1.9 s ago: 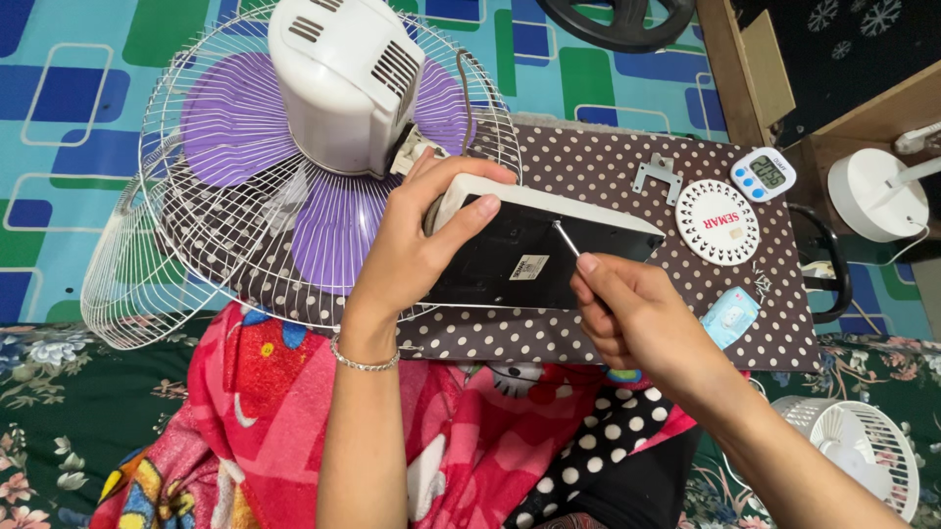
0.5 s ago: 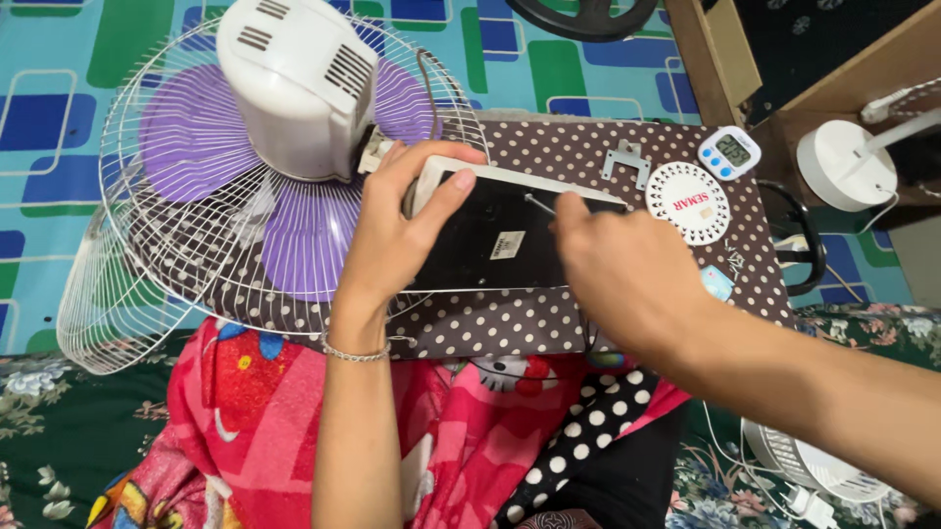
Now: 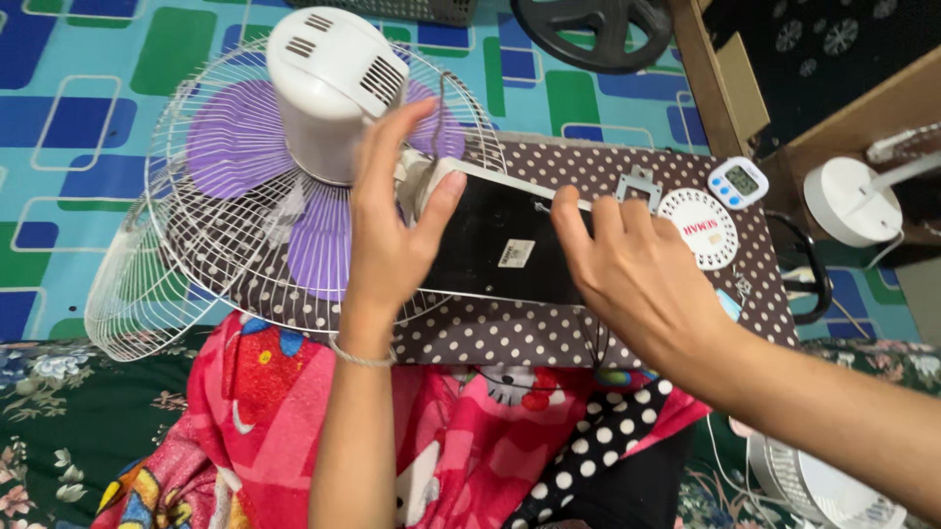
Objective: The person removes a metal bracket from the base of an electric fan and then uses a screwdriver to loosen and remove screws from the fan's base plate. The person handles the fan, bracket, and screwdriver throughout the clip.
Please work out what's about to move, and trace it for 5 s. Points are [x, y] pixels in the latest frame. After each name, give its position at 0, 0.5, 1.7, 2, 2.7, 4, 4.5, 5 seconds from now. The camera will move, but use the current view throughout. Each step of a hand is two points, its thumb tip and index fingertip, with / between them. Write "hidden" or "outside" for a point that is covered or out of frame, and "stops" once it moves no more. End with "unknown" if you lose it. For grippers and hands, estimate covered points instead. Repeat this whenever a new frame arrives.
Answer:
black-handled screwdriver: [559, 215] [571, 223] [607, 217] [607, 213] [611, 220] [597, 224] [672, 257] [698, 295]
small metal screw: [538, 206] [538, 206] [538, 206] [538, 206] [538, 206] [548, 202] [576, 259] [667, 257]
left hand: [457, 172]/[429, 118] [558, 261]/[592, 250] [589, 220]/[618, 215] [591, 222]/[620, 204] [612, 229]/[636, 219] [555, 206]/[550, 179] [587, 251]/[579, 238] [674, 247]/[673, 243]
right hand: [594, 247]/[584, 202] [563, 227]/[588, 179] [623, 256]/[622, 218] [636, 235]/[652, 208] [632, 239]/[648, 225] [612, 248]/[616, 234] [681, 272]/[700, 254] [699, 306]/[715, 301]

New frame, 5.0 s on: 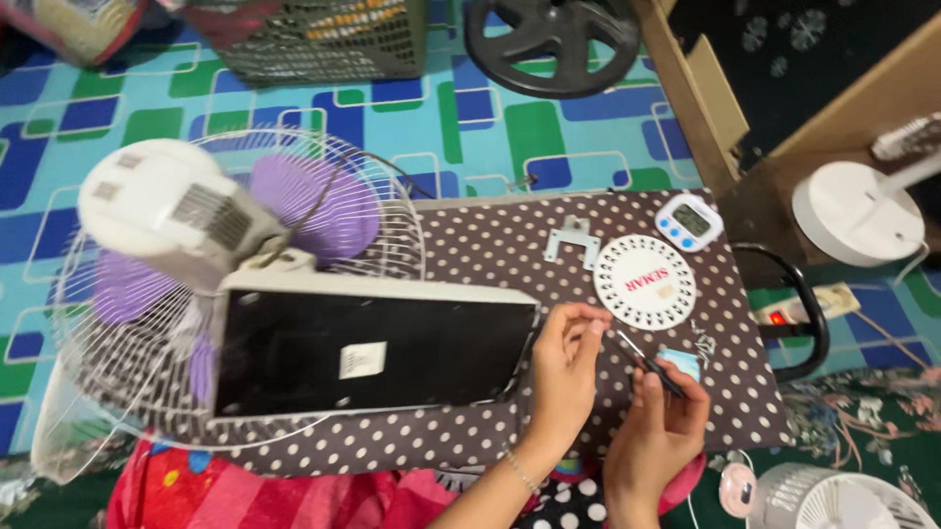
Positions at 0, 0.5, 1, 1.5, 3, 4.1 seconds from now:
white electric fan with purple blades: [257, 287] [257, 287] [257, 287] [257, 287] [281, 293] [276, 296]
black-handled screwdriver: [650, 364] [777, 386] [753, 376] [733, 378] [417, 438] [392, 442]
left hand: [598, 320]/[601, 314] [698, 338]/[698, 326] [696, 334]/[700, 316] [336, 441]/[311, 429] [350, 400]/[355, 370] [348, 397]/[357, 373]
right hand: [651, 377]/[670, 371] [777, 404]/[799, 403] [758, 393]/[784, 389] [725, 386]/[753, 387] [423, 462]/[432, 442] [398, 457]/[415, 459]

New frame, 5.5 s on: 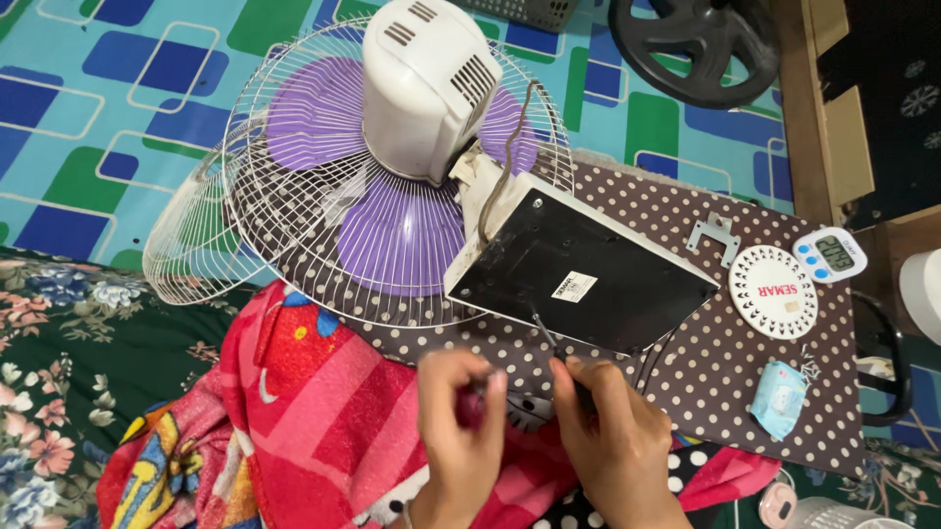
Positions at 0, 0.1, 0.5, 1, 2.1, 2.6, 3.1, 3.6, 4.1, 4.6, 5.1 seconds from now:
black-handled screwdriver: [560, 356] [558, 353] [568, 380] [573, 373] [574, 368] [565, 375] [575, 378] [570, 380] [568, 378] [563, 366] [571, 373]
left hand: [503, 364]/[487, 356] [522, 393]/[532, 368] [558, 375]/[566, 335] [568, 362]/[572, 345] [567, 352]/[566, 347] [559, 371]/[572, 344] [582, 381]/[581, 349] [587, 385]/[578, 347] [582, 385]/[575, 353] [515, 356]/[528, 346] [560, 358]/[603, 369]
right hand: [555, 367]/[579, 373] [548, 365]/[572, 371] [552, 376]/[574, 374] [558, 398]/[608, 383] [565, 383]/[587, 389] [554, 412]/[582, 389] [592, 382]/[579, 414] [590, 372]/[572, 418] [587, 381]/[577, 420] [576, 383]/[572, 426] [613, 381]/[555, 435]

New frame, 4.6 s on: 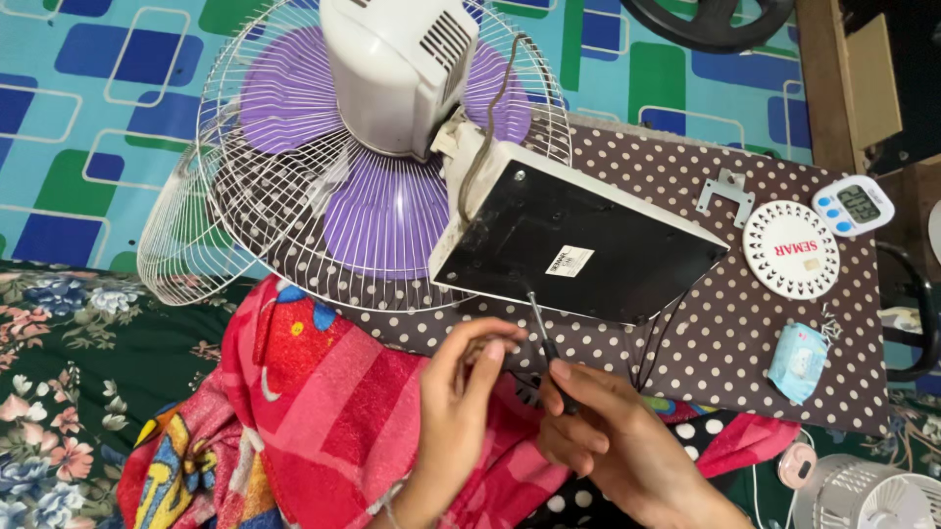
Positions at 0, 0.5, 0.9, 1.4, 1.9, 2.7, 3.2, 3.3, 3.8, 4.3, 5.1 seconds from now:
black-handled screwdriver: [551, 353] [558, 360] [555, 353] [556, 350] [553, 348] [538, 334] [559, 338] [559, 341] [562, 355] [568, 351] [572, 353]
left hand: [500, 345]/[514, 333] [546, 346]/[592, 354] [532, 344]/[569, 361] [535, 342]/[569, 337] [537, 344]/[574, 342] [534, 343]/[557, 335] [551, 344]/[578, 353] [552, 341]/[576, 348] [549, 338]/[576, 342] [550, 341]/[579, 349] [551, 335]/[583, 354]
right hand: [566, 369]/[562, 414] [601, 368]/[542, 425] [581, 390]/[606, 363] [551, 366]/[581, 353] [551, 357]/[558, 351] [565, 389]/[526, 370] [577, 387]/[581, 374] [571, 384]/[577, 375] [596, 366]/[569, 416] [587, 364]/[567, 395] [635, 368]/[587, 351]

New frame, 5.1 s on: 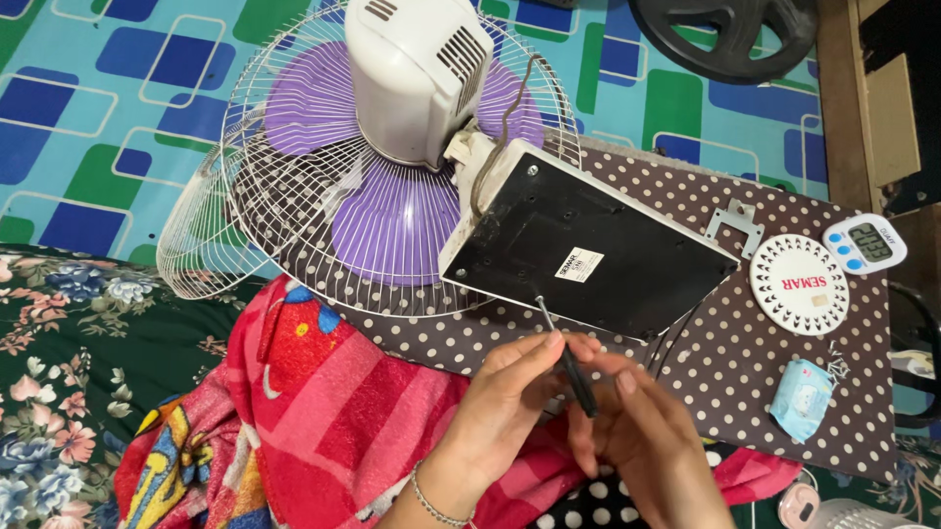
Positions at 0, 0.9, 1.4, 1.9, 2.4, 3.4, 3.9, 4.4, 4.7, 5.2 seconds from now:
black-handled screwdriver: [568, 359] [565, 354] [549, 353] [558, 356] [558, 355] [544, 339] [552, 331] [546, 320] [524, 305] [554, 344]
left hand: [548, 339]/[578, 360] [469, 270]/[434, 188] [490, 237]/[465, 167] [462, 226]/[465, 170] [467, 223]/[466, 168] [505, 292]/[505, 273] [511, 296]/[509, 282] [513, 292]/[510, 278] [508, 289]/[506, 283] [501, 292]/[499, 268]
right hand: [628, 376]/[582, 359] [579, 347]/[564, 380] [563, 350]/[553, 381] [571, 350]/[557, 385] [570, 346]/[560, 379] [563, 342]/[559, 367] [557, 337]/[563, 386] [590, 351]/[597, 341] [562, 330]/[577, 332] [553, 353]/[528, 363]

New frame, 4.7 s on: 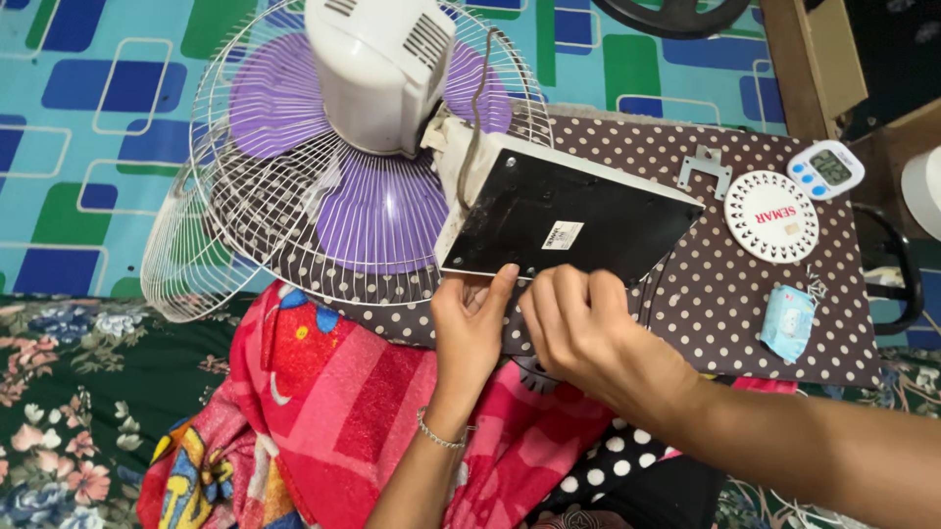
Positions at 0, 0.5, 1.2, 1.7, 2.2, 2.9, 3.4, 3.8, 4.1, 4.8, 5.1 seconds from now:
black-handled screwdriver: [529, 282] [562, 316] [556, 322] [556, 314] [553, 314] [556, 296] [554, 286] [572, 292] [559, 320] stops
right hand: [570, 302]/[585, 301] [563, 325]/[539, 338] [566, 319]/[553, 352] [560, 321]/[552, 356] [559, 322]/[551, 357] [558, 304]/[576, 342] [608, 311]/[609, 297] [564, 307]/[583, 307] [570, 316]/[570, 357] [561, 315]/[567, 353] [563, 310]/[565, 349]

